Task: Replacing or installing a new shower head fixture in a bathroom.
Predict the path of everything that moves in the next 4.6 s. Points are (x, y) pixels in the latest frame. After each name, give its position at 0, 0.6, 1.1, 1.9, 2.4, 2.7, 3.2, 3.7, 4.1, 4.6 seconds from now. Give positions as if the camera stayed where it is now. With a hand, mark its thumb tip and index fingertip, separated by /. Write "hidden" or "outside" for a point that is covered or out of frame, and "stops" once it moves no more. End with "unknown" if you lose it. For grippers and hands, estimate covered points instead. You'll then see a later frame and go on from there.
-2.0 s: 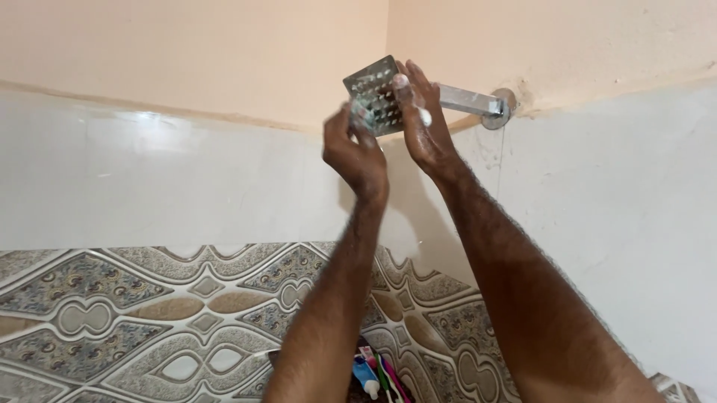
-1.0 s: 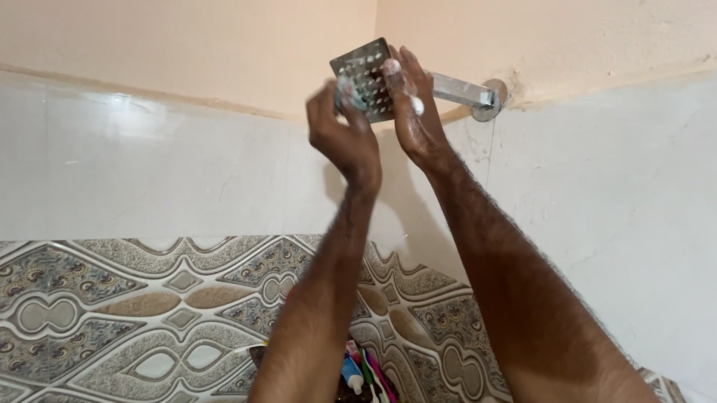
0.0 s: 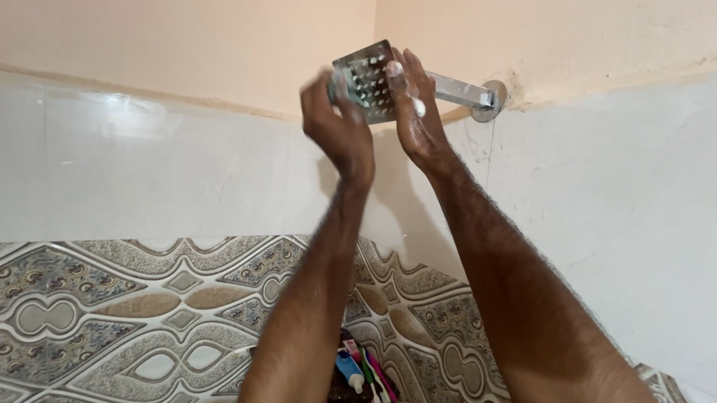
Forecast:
green scrub pad: (344, 87) (357, 79) (349, 75) (369, 84) (373, 78) (367, 77) (367, 61) (376, 135) (372, 60) (348, 76)
left hand: (340, 85)/(330, 64) (356, 86)/(350, 68) (352, 80)/(344, 68) (368, 95)/(361, 73) (375, 93)/(366, 69) (367, 87)/(361, 66) (368, 69)/(362, 50) (379, 139)/(379, 124) (374, 77)/(367, 55) (348, 101)/(341, 62)
right hand: (395, 74)/(394, 48) (398, 73)/(394, 51) (399, 76)/(395, 56) (397, 72)/(392, 53) (396, 67)/(392, 54) (396, 67)/(392, 53) (392, 72)/(391, 55) (388, 71)/(388, 58) (390, 72)/(386, 52) (386, 63)/(382, 55)

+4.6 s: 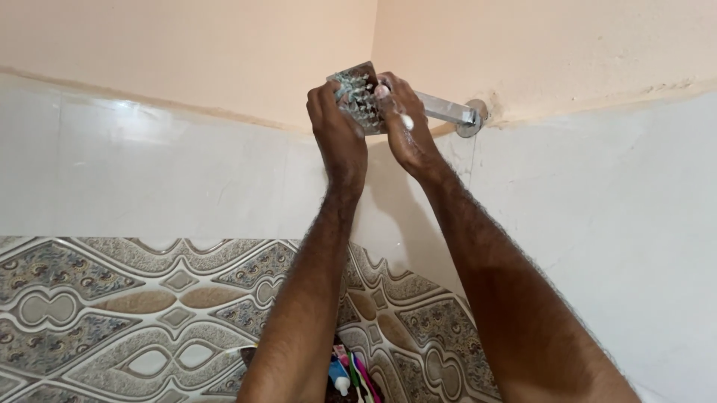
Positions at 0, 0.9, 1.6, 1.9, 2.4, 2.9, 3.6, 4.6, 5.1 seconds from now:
green scrub pad: (345, 94) (380, 129) (355, 135) (379, 130) (335, 82) (349, 195) (369, 221) (408, 99) (399, 134)
square metal shower head: (358, 100) (361, 98) (360, 97) (360, 97) (365, 102) (367, 98) (375, 118) stops
left hand: (344, 116)/(338, 81) (384, 136)/(377, 124) (353, 136)/(349, 136) (381, 127)/(376, 124) (339, 82)/(334, 78) (343, 196)/(340, 186) (364, 213)/(367, 199) (345, 201)/(352, 193) (369, 205)/(376, 197)
right hand: (380, 85)/(377, 75) (388, 81)/(376, 88) (388, 77)/(380, 74) (386, 77)/(377, 82) (389, 85)/(381, 84) (390, 98)/(394, 81) (375, 219)/(376, 198) (427, 125)/(413, 111) (413, 169)/(403, 149)

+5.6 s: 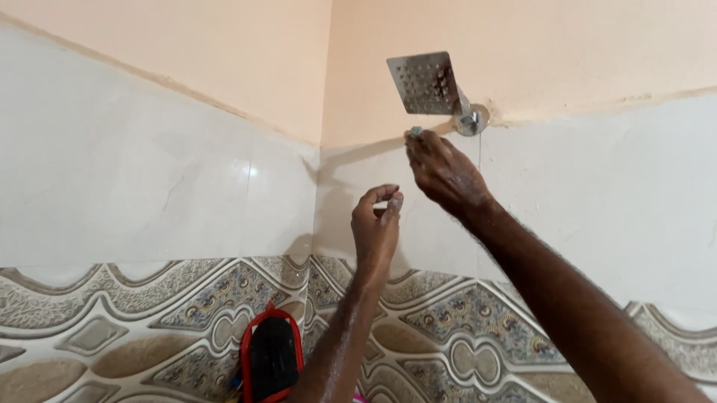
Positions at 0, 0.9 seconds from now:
green scrub pad: (414, 134) (489, 110)
left hand: (399, 197)/(397, 190) (395, 220)/(396, 210)
right hand: (424, 162)/(416, 143) (482, 125)/(478, 123)

